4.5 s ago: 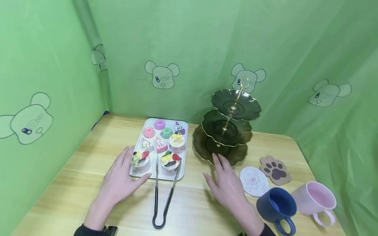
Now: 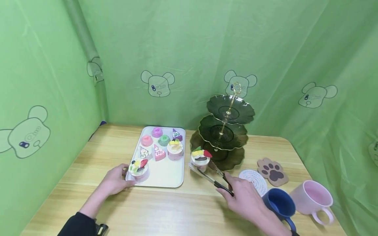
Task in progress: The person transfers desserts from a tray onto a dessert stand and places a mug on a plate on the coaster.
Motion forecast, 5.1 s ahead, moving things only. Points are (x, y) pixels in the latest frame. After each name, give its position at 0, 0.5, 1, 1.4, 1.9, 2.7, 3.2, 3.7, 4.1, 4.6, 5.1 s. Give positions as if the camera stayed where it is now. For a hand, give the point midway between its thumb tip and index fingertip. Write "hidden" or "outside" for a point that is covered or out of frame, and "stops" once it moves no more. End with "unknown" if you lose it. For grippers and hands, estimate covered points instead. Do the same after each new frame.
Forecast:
metal tongs with black handle: (217, 180) (234, 178) (238, 172) (239, 166) (239, 162) (228, 173) (194, 167) (188, 161) (188, 162) (200, 166) (213, 165)
cupcake with strawberry and chocolate: (201, 159) (219, 158) (224, 157) (227, 154) stops
cupcake with yellow topping: (175, 149) (175, 149) (175, 149) (175, 149) (175, 149) (175, 149) (175, 149) (175, 149) (172, 150) (185, 149) (200, 149)
right hand: (222, 180) (239, 184) (242, 177) (244, 172) (244, 163) (233, 177) (200, 172) (192, 168) (192, 166) (205, 171) (217, 172)

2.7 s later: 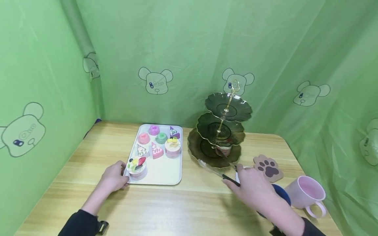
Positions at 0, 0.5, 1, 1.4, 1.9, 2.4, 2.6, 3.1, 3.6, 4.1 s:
metal tongs with black handle: (226, 170) (193, 165) (186, 159) (186, 160) (199, 163) (212, 162) (213, 160) (213, 157) (212, 156) (215, 165)
cupcake with yellow topping: (172, 147) (172, 147) (172, 147) (171, 147) (183, 147) (199, 146) (201, 145) (205, 142) stops
right hand: (231, 174) (198, 170) (190, 165) (190, 163) (203, 168) (216, 169) (218, 167) (219, 163) (219, 164) (218, 173)

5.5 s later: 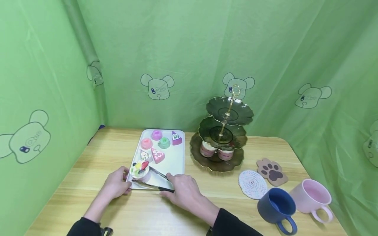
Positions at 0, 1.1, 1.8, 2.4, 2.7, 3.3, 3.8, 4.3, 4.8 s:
metal tongs with black handle: (161, 183) (220, 175) (232, 173) (233, 170) (235, 173) (212, 169) (189, 152) (186, 147) (186, 148)
cupcake with mixed fruit: (140, 170) (202, 158) (218, 157) stops
right hand: (165, 184) (223, 176) (236, 176) (237, 175) (240, 178) (214, 167) (195, 155) (190, 151) (190, 154)

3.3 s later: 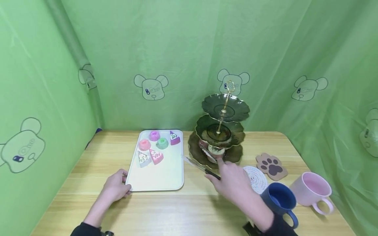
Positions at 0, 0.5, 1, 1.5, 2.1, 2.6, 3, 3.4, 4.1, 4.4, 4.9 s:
metal tongs with black handle: (210, 167) (187, 151) (184, 147) (184, 147) (183, 150) (203, 152) (239, 149) (246, 146) (241, 137) (246, 138) (230, 152)
purple cake slice: (175, 138) (175, 138) (175, 138) (174, 138) (171, 141) (182, 137) (220, 132) (230, 131) (228, 128) stops
right hand: (213, 165) (194, 154) (189, 150) (188, 153) (189, 156) (207, 158) (244, 160) (252, 155) (247, 146) (252, 147) (233, 155)

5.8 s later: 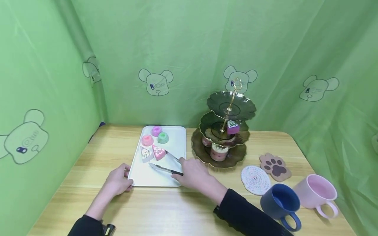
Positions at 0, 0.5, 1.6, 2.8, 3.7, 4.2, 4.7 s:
metal tongs with black handle: (174, 167) (172, 161) (185, 154) (230, 137) (226, 140) (188, 160) (171, 165)
pink cake slice: (159, 152) (157, 152) (168, 142) (215, 124) stops
right hand: (178, 171) (176, 165) (189, 158) (233, 140) (230, 141) (193, 163) (176, 170)

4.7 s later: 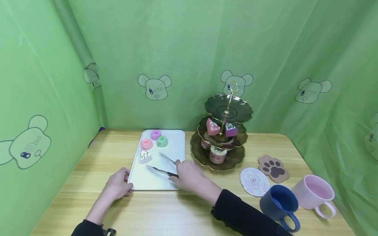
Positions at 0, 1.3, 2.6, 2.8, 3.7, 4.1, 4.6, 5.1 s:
metal tongs with black handle: (171, 168) (159, 163) (239, 151) (245, 150) (240, 147) (240, 147) (238, 147) (242, 149)
white cake slice: (145, 157) (147, 156) (220, 134) (229, 136) (225, 136) stops
right hand: (175, 173) (164, 166) (241, 154) (248, 155) (245, 154) stops

